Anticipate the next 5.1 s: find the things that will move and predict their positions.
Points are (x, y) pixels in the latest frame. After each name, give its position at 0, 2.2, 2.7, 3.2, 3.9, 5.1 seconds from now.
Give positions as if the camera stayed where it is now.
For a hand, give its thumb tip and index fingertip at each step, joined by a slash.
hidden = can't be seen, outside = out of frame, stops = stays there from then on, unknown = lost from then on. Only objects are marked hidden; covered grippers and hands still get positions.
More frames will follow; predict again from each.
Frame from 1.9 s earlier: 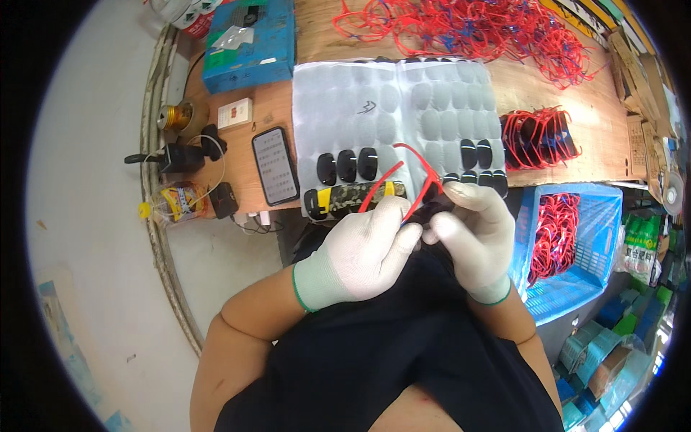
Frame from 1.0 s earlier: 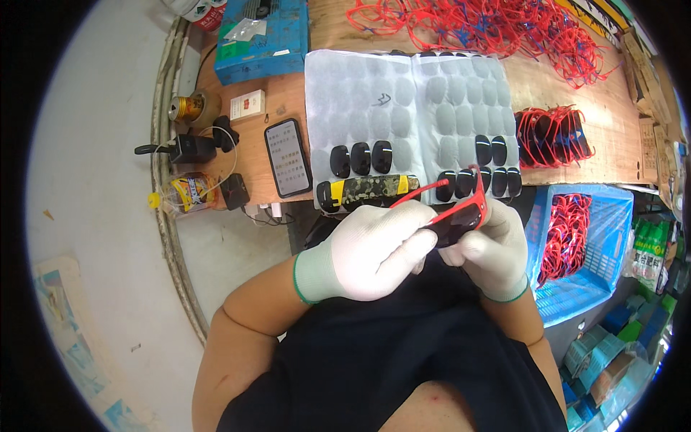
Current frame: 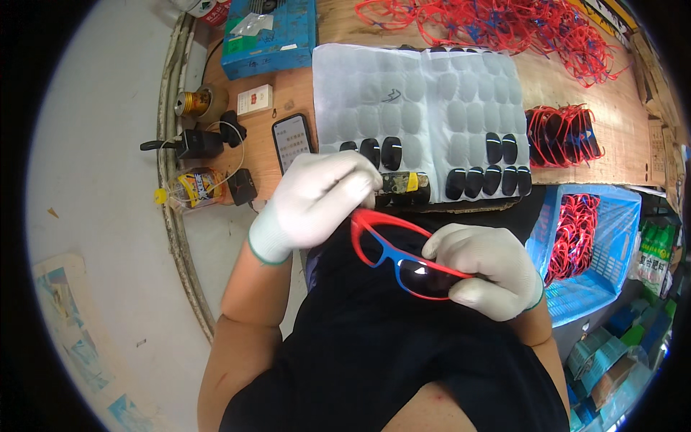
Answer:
red and blue sunglasses frame: (397, 254) (462, 203) (456, 200) (451, 199) (424, 193) (450, 204)
dark sunglass lens: (348, 149) (475, 225) (465, 224) (456, 220) (439, 204) (453, 217)
left hand: (369, 178)/(374, 189) (459, 227)/(467, 214) (460, 223)/(464, 217) (445, 229)/(452, 213) (405, 201)/(409, 189) (438, 207)/(440, 206)
right hand: (455, 298)/(457, 285) outside unknown

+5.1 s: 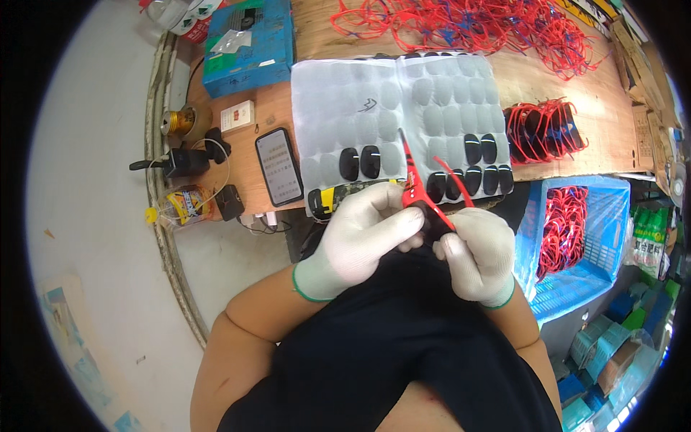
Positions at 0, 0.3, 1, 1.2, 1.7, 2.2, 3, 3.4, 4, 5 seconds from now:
red and blue sunglasses frame: (428, 207) (426, 205) (439, 208) (438, 199) (585, 110) (568, 125) hidden hidden hidden hidden
red and blue sunglasses frame: hidden hidden hidden hidden hidden (350, 47) (431, 192) (439, 199) (435, 211) (434, 211)
dark sunglass lens: (488, 148) (488, 148) (488, 148) (488, 148) (488, 148) (488, 148) (487, 149) (454, 215) (435, 230) (430, 223)
left hand: (414, 211)/(418, 210) (417, 213)/(426, 210) (432, 240)/(434, 219) (437, 227)/(434, 212) (346, 43)/(343, 34) (342, 72)/(347, 66) (401, 223)/(413, 218) (415, 236)/(428, 218) (420, 248)/(424, 239) (425, 244)/(442, 217)
right hand: (443, 239)/(435, 232) (432, 239)/(426, 224) (442, 244)/(443, 233) (447, 232)/(451, 223) (583, 114)/(582, 118) (577, 123)/(576, 128) (490, 156)/(491, 146) (448, 228)/(466, 191) (453, 211)/(438, 231) (433, 238)/(426, 246)

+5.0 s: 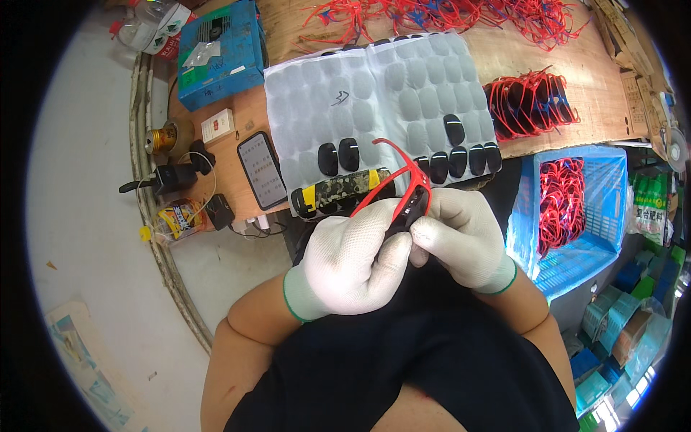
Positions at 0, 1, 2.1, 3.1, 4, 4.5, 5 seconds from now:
red and blue sunglasses frame: (410, 200) (424, 192) (405, 189) (397, 178) (482, 150) (563, 101) (549, 98)
red and blue sunglasses frame: hidden hidden hidden hidden hidden (323, 9) (299, 6)
dark sunglass lens: (327, 159) (359, 174) (397, 200) (394, 178) (480, 155) hidden hidden
dark sunglass lens: (408, 213) (430, 228) hidden hidden hidden hidden hidden
left hand: (404, 235)/(416, 205) (351, 176)/(348, 160) (382, 179)/(390, 183) (391, 202)/(392, 202) (326, 53)/(323, 46) (306, 7)/(307, 5) (302, 33)/(306, 30)
right hand: (412, 228)/(407, 237) (423, 232)/(411, 192) (414, 216)/(406, 209) (405, 206)/(401, 197) (480, 174)/(488, 169) (572, 94)/(569, 100) (554, 89)/(551, 96)

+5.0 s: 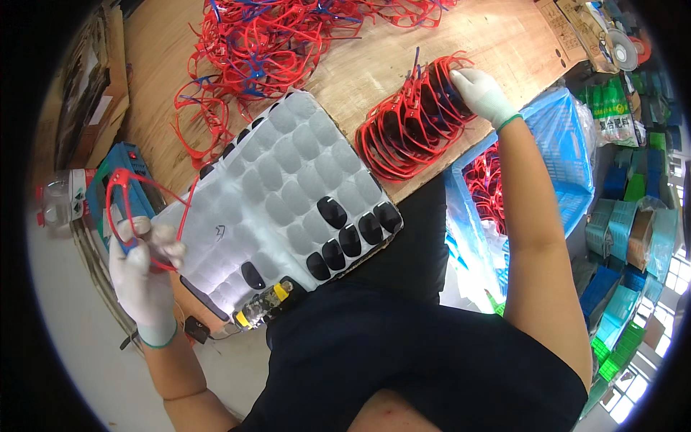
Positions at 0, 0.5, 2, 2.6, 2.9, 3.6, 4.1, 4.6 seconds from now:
red and blue sunglasses frame: (127, 216) (234, 298) (295, 340) (296, 347) (304, 354) (338, 376) (319, 318) (316, 299)
dark sunglass lens: (253, 275) (253, 275) (253, 275) (253, 275) (253, 275) (253, 275) (254, 262) (272, 320)
dark sunglass lens: (331, 212) (331, 212) (317, 327) (319, 330) (327, 340) (336, 334) (342, 331) hidden
left hand: (144, 246)/(148, 227) (247, 330)/(241, 303) (297, 367)/(302, 360) (293, 373)/(301, 355) (310, 381)/(298, 368) (325, 387)/(324, 380) (254, 262)/(239, 257) (286, 318)/(272, 309)
right hand: (453, 73)/(454, 79) (359, 191)/(361, 174) (310, 337)/(304, 339) (315, 364)/(311, 358) (316, 368)/(328, 368) (347, 387)/(341, 376) (344, 347)/(303, 325) (330, 327)/(323, 314)

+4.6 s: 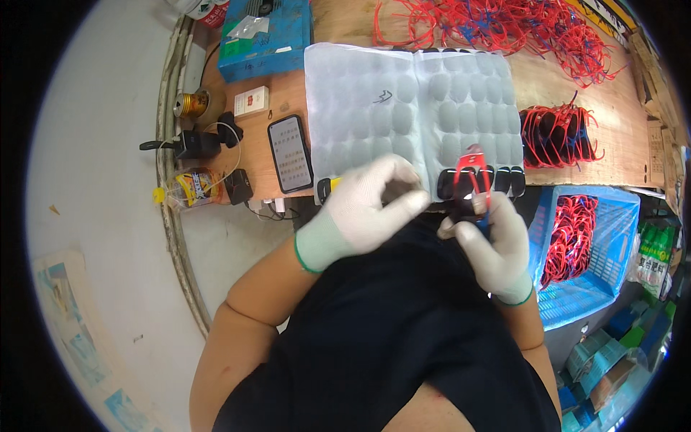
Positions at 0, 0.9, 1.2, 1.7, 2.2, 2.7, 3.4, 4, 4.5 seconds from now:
red and blue sunglasses frame: (471, 189) (474, 188) (431, 203) (401, 216) (436, 198) (467, 211) (451, 205) (450, 230) (453, 236)
camouflage and yellow utility knife: (329, 187) (364, 142) stops
dark sunglass lens: (397, 192) (422, 210) (431, 217) (403, 236) (439, 218) (461, 234) (449, 215) (452, 249) (454, 248)
left hand: (417, 197)/(409, 180) (404, 186)/(406, 163) (411, 202)/(427, 200) (388, 217)/(399, 218) (416, 203)/(429, 200) (452, 213)/(457, 213) (437, 238)/(440, 235) (426, 252)/(435, 246) (330, 241)/(322, 241)
right hand: (461, 226)/(466, 208) (461, 223)/(460, 211) (443, 243)/(423, 235) (430, 253)/(424, 257) (465, 241)/(444, 242) (465, 251)/(458, 238) (452, 244)/(448, 234) (451, 266)/(455, 261) (457, 262)/(466, 262)

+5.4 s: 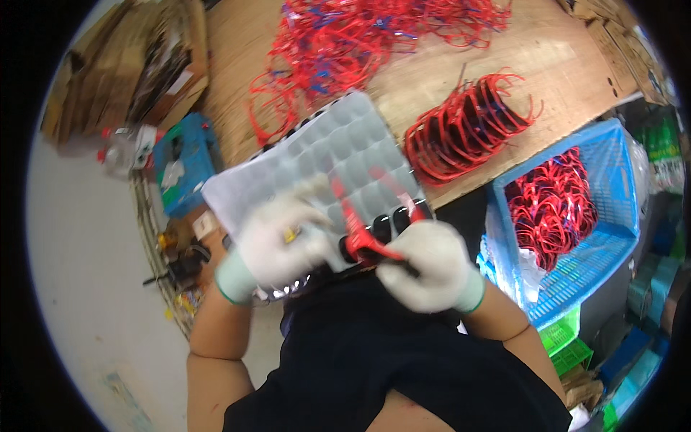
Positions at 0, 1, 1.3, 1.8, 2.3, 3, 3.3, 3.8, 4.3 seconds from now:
red and blue sunglasses frame: (369, 243) (507, 95) hidden hidden hidden hidden hidden hidden hidden
red and blue sunglasses frame: hidden hidden hidden hidden hidden hidden hidden (170, 226) (299, 296)
tangled pile of red glasses frames: (362, 38) (371, 25) (362, 28) (367, 33) (355, 32) (321, 55) (332, 56) stops
left hand: (316, 231)/(313, 209) (307, 72)/(295, 90) (306, 75)/(277, 73) (333, 68)/(276, 50) (268, 75)/(274, 48) (228, 124)/(228, 99) (252, 155)/(246, 160) (143, 225)/(170, 211) (305, 318)/(297, 301)
right hand: (394, 256)/(395, 249) (490, 28)/(496, 27) outside outside outside (392, 9)/outside (381, 150)/(382, 124) (378, 253)/(366, 241) (364, 248)/(371, 225)

